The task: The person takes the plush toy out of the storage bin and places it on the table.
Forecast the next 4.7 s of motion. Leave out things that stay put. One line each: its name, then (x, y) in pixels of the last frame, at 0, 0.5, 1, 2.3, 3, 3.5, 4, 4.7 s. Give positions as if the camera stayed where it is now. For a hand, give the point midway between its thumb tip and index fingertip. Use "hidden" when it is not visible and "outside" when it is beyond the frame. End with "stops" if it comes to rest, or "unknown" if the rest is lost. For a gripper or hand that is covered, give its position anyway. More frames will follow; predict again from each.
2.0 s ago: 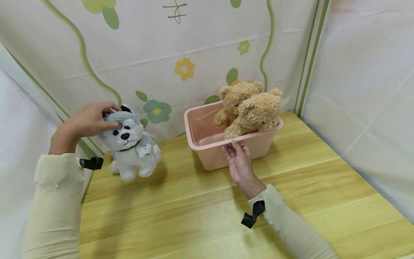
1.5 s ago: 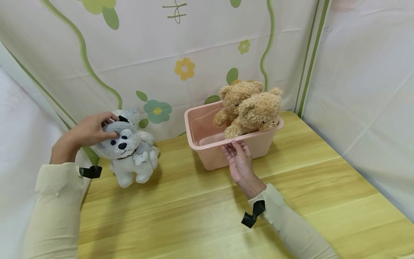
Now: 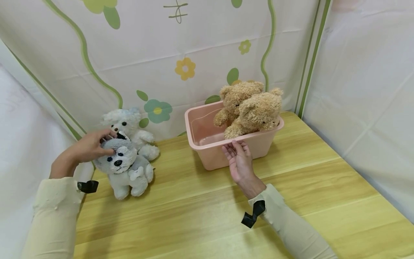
left hand: (114, 145) (116, 149) (115, 153) (138, 128) (179, 107) (208, 103) (232, 98) (254, 99)

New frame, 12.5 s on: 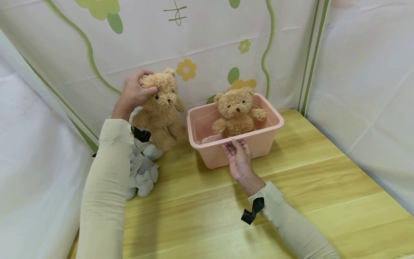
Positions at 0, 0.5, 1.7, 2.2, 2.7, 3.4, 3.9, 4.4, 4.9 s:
tan teddy bear: (160, 110) (163, 115) (168, 121) stops
left hand: (153, 79) (160, 86) (165, 98) (168, 101) (168, 103) (165, 105) (164, 103) stops

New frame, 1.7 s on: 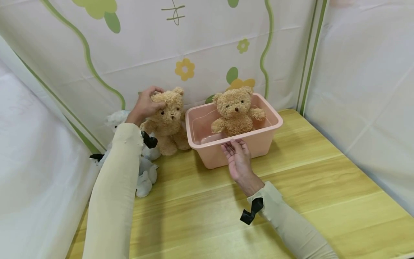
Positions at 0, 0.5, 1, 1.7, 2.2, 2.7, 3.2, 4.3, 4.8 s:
left hand: (164, 98) (166, 101) (166, 103) (163, 105) (162, 103) (160, 101) (162, 101) (168, 94) (187, 90)

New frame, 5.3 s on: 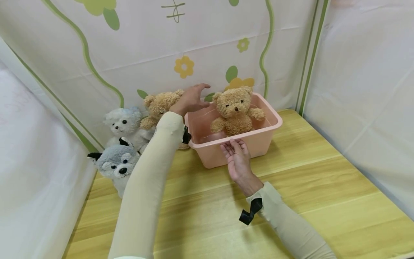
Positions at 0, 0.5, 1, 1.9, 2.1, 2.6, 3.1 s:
left hand: (210, 95) (221, 95) (228, 98) (233, 100) (234, 101) (235, 104) (234, 107)

